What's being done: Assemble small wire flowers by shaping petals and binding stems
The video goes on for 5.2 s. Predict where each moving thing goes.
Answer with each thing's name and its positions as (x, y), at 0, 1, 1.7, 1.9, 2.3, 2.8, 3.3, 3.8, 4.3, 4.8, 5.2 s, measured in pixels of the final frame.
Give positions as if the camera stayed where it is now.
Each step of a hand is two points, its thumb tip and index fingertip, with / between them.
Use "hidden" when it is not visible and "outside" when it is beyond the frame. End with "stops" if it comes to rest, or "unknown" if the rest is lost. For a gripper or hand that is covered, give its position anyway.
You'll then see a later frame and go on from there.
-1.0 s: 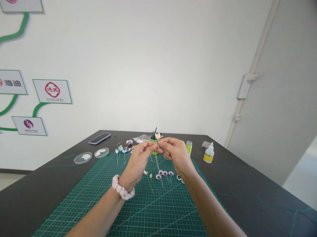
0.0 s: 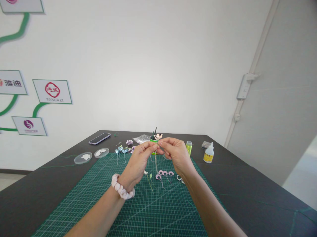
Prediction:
left hand: (159, 144)/(163, 151) (161, 147)/(161, 158) (159, 146)/(159, 149) (158, 145)/(159, 149) (159, 145)/(160, 150) stops

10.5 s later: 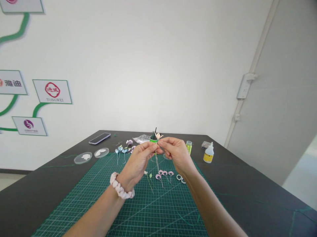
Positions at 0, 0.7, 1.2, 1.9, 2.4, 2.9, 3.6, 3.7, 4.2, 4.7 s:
left hand: (161, 144)/(162, 151) (160, 144)/(162, 152) (160, 145)/(162, 152) (161, 144)/(163, 153) (161, 146)/(161, 157) (160, 146)/(157, 156) (160, 145)/(162, 151) (159, 144)/(161, 149) (157, 145)/(158, 150) (157, 144)/(158, 150)

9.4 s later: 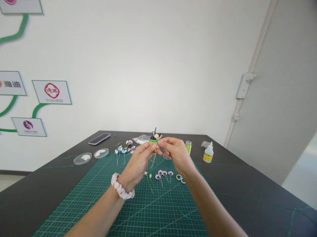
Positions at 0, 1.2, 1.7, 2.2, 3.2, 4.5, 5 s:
left hand: (158, 144)/(161, 153) (159, 145)/(160, 154) (159, 146)/(158, 149) stops

